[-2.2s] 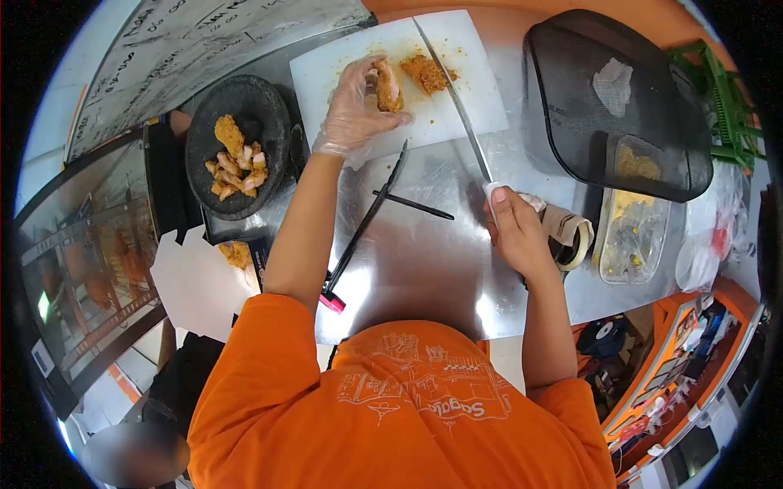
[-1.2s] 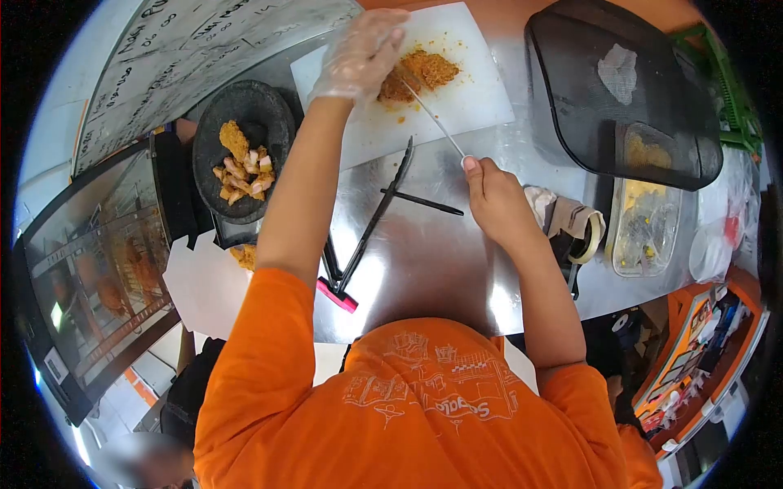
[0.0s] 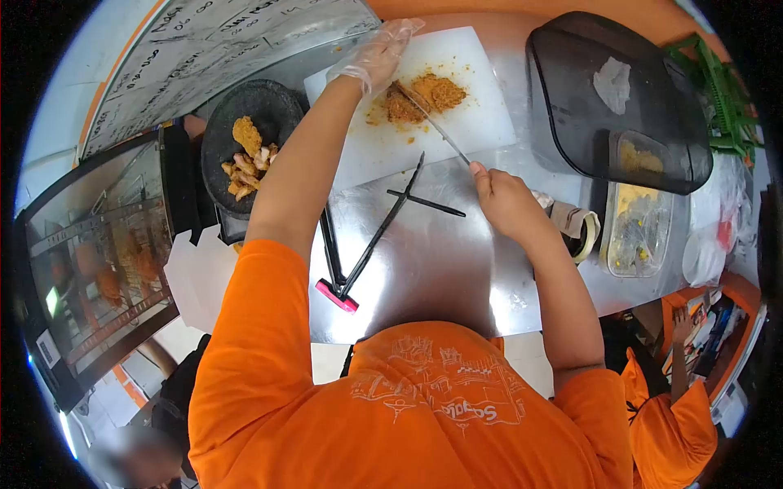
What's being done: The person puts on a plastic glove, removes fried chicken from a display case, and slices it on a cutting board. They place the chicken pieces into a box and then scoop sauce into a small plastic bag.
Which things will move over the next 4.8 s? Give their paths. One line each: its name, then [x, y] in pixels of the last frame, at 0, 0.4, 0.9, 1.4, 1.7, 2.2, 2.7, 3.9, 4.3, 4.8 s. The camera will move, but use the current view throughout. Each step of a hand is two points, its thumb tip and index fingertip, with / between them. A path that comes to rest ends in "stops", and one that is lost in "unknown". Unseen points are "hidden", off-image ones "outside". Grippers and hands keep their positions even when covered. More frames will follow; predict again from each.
long knife with white handle: [443, 133] [435, 126] [424, 119] [425, 123] [416, 116] [430, 126] [416, 127] [416, 132] [421, 132] [449, 111]
breaded fried chicken fillet: [404, 105] [404, 105] [399, 104] [399, 108] [398, 111] [400, 107] [398, 106] [393, 100] [394, 100] [419, 97]
left hand: [406, 30]/[416, 24] [397, 107]/[385, 108] [396, 108]/[386, 104] [393, 106]/[382, 100] [395, 109]/[382, 102] [394, 107]/[377, 101] [390, 117]/[377, 110] [386, 112]/[376, 102] [381, 107]/[370, 101] [419, 84]/[409, 76]
right hand: [474, 165]/[487, 195] [468, 162]/[483, 189] [456, 153]/[477, 181] [451, 145]/[477, 169] [439, 144]/[469, 169] [461, 152]/[476, 187] [445, 155]/[464, 178] [443, 156]/[467, 180] [450, 156]/[466, 188] [475, 134]/[484, 165]

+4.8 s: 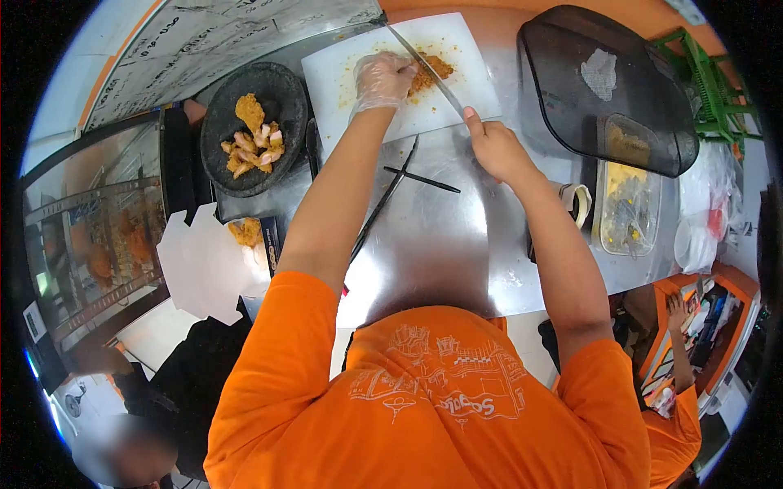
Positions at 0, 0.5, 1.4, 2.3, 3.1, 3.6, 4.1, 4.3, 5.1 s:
long knife with white handle: [444, 89] [440, 85] [437, 82] [449, 88] [461, 77] [454, 78] [456, 77] [485, 78] [484, 123]
left hand: [416, 67]/[407, 60] [415, 68]/[405, 65] [417, 67]/[408, 65] [467, 10]/[468, 16] outside/[478, 3] [474, 7]/[463, 14] outside [393, 43]/[354, 48] [440, 89]/[390, 58]
right hand: [469, 108]/[478, 141] [460, 101]/[478, 139] [457, 103]/[473, 137] [466, 105]/[482, 132] [479, 93]/[490, 120] [470, 92]/[483, 120] [474, 95]/[482, 119] [508, 123]/[495, 149] [512, 157]/[509, 184]

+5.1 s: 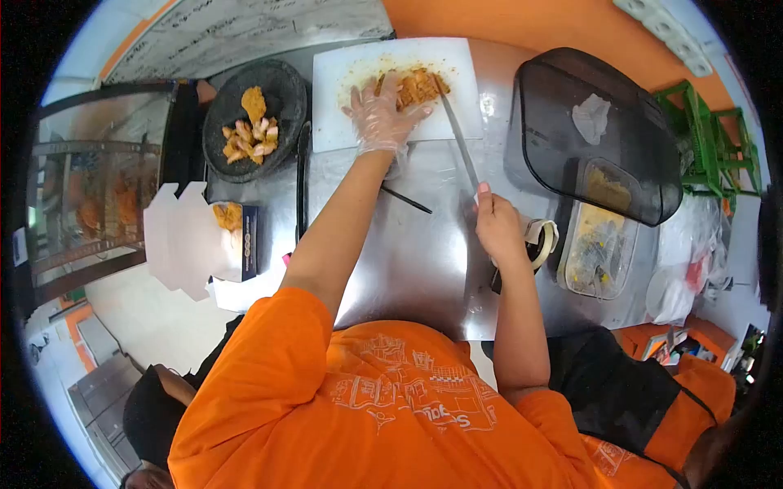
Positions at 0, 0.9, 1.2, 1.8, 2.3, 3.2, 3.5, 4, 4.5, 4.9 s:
long knife with white handle: [464, 149] [464, 161] [473, 168] [468, 121] [504, 152] [473, 166] [467, 165] stops
flat teardrop-shaped fried chicken piece: [253, 103] [253, 103] [254, 102] [338, 101] [458, 108] [459, 121] stops
left hand: [429, 113]/[389, 77] [393, 111]/[357, 84] [272, 106]/[235, 99] [324, 119]/[318, 113] [466, 136]/[460, 121] [454, 123]/[449, 113] [450, 125]/[447, 114] [450, 121]/[458, 109] [450, 99]/[461, 107] [452, 118]/[456, 107]
right hand: [484, 184]/[479, 211] [485, 188]/[479, 217] [494, 196]/[483, 224] [487, 147]/[498, 172] [520, 185]/[512, 208] [488, 205]/[483, 224] [479, 204]/[475, 224] [475, 199]/[473, 223] [473, 180]/[476, 220] [474, 187]/[474, 226]

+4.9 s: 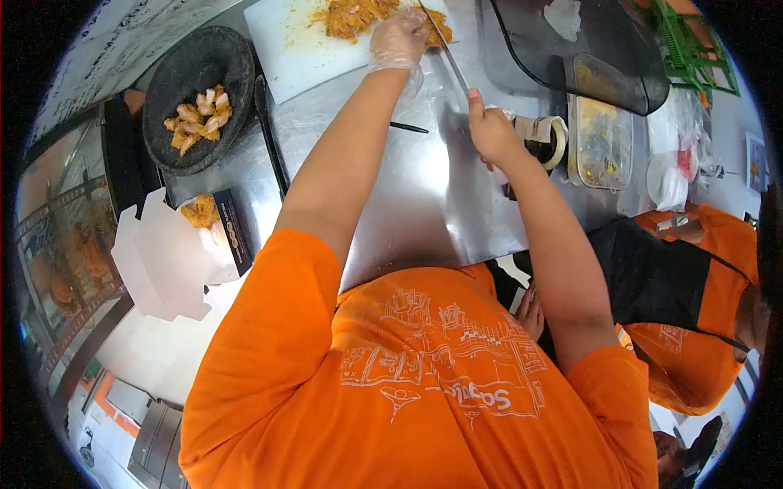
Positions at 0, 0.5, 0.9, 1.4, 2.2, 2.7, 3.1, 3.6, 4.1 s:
long knife with white handle: [455, 68] [463, 90] [469, 97] [495, 88] [464, 74] [455, 66] [474, 47] [488, 58] [486, 64]
breaded fried chicken fillet: [352, 15] [352, 15] [352, 15] [352, 15] [352, 15] [352, 15] [352, 15] [352, 15] outside
flat teardrop-shaped fried chicken piece: [436, 31] [437, 31] [436, 32] [430, 28] [434, 25] [435, 30] [446, 26] [448, 36] [414, 7]
fried chicken strip: hidden hidden hidden hidden hidden hidden [292, 33] [284, 49] [284, 49]
left hand: [424, 30]/[426, 19] [424, 33]/[423, 22] [420, 33]/[419, 22] [429, 34]/[410, 18] [436, 42]/[414, 14] [437, 50]/[411, 19] [311, 37]/[279, 26] [461, 41]/[446, 14] outside
right hand: [473, 94]/[477, 136] [480, 106]/[478, 145] [490, 114]/[489, 157] [526, 113]/[514, 154] [481, 88]/[485, 131] [479, 84]/[476, 131] [476, 78]/[483, 112] [486, 100]/[489, 124] [486, 115]/[489, 134]

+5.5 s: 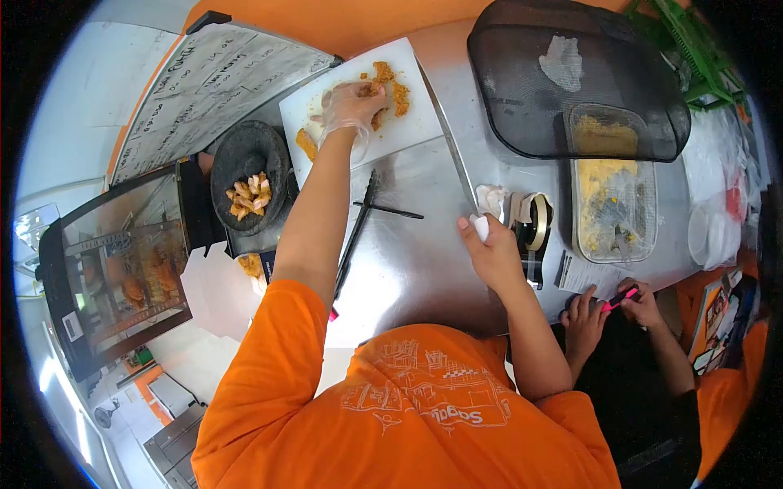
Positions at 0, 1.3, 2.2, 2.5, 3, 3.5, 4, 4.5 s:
long knife with white handle: [460, 165] [442, 176] [445, 180] [417, 189] [331, 253] [255, 292] [251, 305] [248, 310]
breaded fried chicken fillet: [374, 98] [364, 113] [371, 96] [313, 100] [175, 291] [198, 291] [221, 282] [218, 283]
left hand: [386, 92]/[367, 89] [358, 101]/[342, 93] [391, 111]/[362, 93] [331, 108]/[305, 103] [189, 293]/[181, 284] [194, 300]/[201, 279] [225, 291]/[222, 274] [216, 282]/[216, 274]
right hand: [460, 220]/[471, 234] [453, 226]/[467, 237] [460, 235]/[473, 249] [448, 239]/[464, 254] [381, 283]/[401, 291] [298, 322]/[317, 332] [287, 336]/[305, 346] [282, 340]/[298, 350]

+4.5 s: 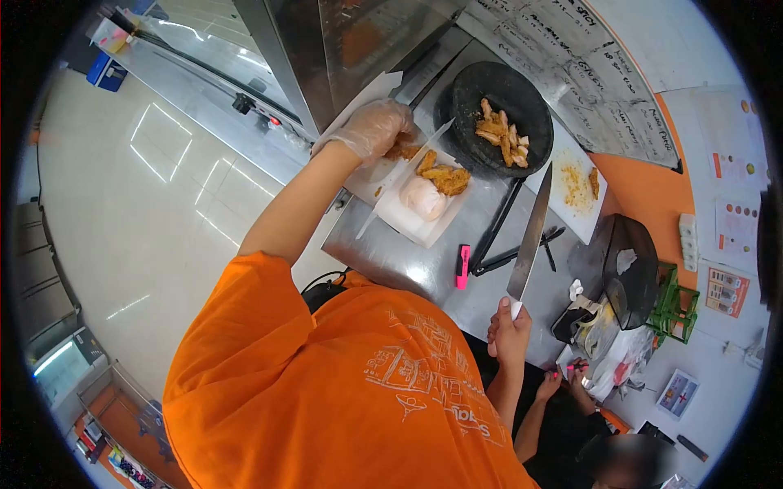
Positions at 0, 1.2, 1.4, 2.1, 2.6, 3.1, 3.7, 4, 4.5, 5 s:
long knife with white handle: [526, 254] [589, 248] [594, 250] [591, 281] [591, 238] [596, 219] [591, 229] stops
breaded fried chicken fillet: [401, 147] [379, 129] stops
small fried chicken end piece: [593, 182] [593, 182] [593, 182] [595, 191] [554, 136] [517, 125] [517, 125] hidden hidden hidden
left hand: [393, 140]/[407, 135] [404, 157]/[407, 123] [511, 224]/[520, 202] [606, 205]/[608, 178] [578, 163]/[577, 136] [554, 146]/[546, 147] [554, 172]/[558, 139] [410, 254]/[401, 264] [399, 311]/[403, 309] [298, 287]/[299, 290]
right hand: [505, 296]/[500, 312] [576, 267]/[575, 277] [583, 264]/[577, 271] [586, 298]/[576, 299] [589, 264]/[584, 266] [586, 252]/[596, 249] [553, 305]/[561, 296] [519, 336]/[519, 334] [426, 380]/[428, 378] [422, 388]/[426, 386]

